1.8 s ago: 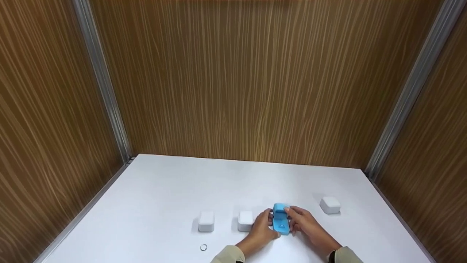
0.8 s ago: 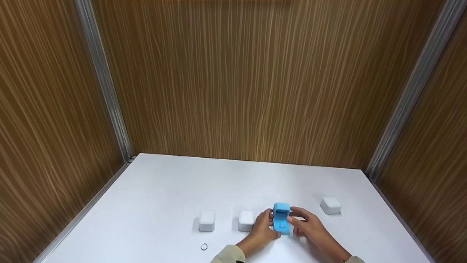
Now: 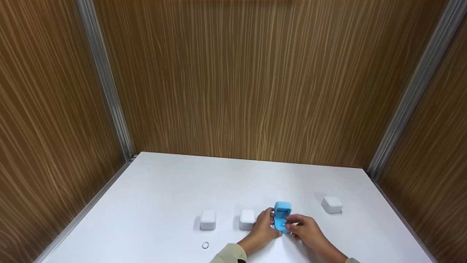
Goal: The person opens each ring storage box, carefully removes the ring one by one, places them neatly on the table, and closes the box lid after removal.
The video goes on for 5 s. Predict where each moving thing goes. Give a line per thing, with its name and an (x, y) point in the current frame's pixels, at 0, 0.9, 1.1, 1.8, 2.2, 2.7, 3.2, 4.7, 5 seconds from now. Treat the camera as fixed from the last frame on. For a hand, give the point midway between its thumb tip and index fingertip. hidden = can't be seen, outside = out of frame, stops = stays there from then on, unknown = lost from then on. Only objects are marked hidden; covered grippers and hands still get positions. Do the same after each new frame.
silver ring: (283, 225) (284, 225) (283, 225) (283, 224) (285, 223) (288, 235) (285, 246) (286, 252) (286, 252)
right hand: (289, 221) (287, 224) (288, 223) (289, 221) (290, 220) (292, 231) (290, 243) (294, 215) (295, 205)

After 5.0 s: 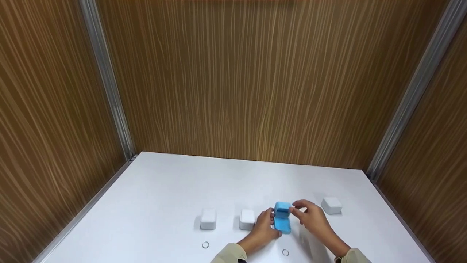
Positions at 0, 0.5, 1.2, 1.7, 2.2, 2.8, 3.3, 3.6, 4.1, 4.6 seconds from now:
blue ring box: (282, 218) (282, 218) (282, 219) (283, 219) (283, 220) (283, 221) (283, 222) (283, 222) (283, 221) (284, 229)
left hand: (282, 219) (282, 219) (282, 219) (282, 219) (282, 219) (282, 219) (283, 220) (283, 220) (287, 216) (303, 201)
right hand: (295, 205) (290, 200) (288, 204) (289, 207) (289, 210) (289, 219) (289, 222) (289, 221) (290, 219) (308, 210)

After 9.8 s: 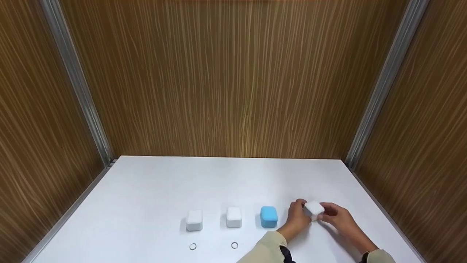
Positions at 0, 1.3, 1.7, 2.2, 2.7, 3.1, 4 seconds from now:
white ring box: (314, 210) (308, 220) (307, 220) (304, 218) stops
left hand: (312, 209) (307, 221) (306, 220) (305, 217) stops
right hand: (322, 208) (313, 217) (310, 217) (309, 215) (310, 212) (311, 214) (310, 207)

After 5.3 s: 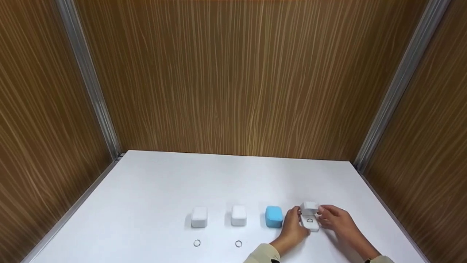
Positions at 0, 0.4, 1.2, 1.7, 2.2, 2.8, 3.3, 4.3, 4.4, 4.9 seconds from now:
silver ring: (309, 221) (309, 221) (309, 221) (309, 220) (310, 220) (312, 220) (314, 223) (319, 243) stops
right hand: (322, 205) (321, 214) (314, 219) (315, 219) (315, 218) (316, 217) (318, 220) (324, 233) (324, 234) (321, 241)

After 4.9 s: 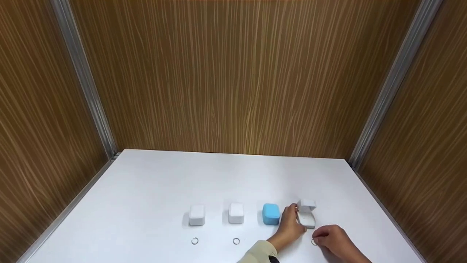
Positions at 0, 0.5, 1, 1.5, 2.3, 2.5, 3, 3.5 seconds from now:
right hand: (317, 237) (319, 234) (319, 210) (314, 197) (312, 198) (311, 198) (311, 199) (312, 205)

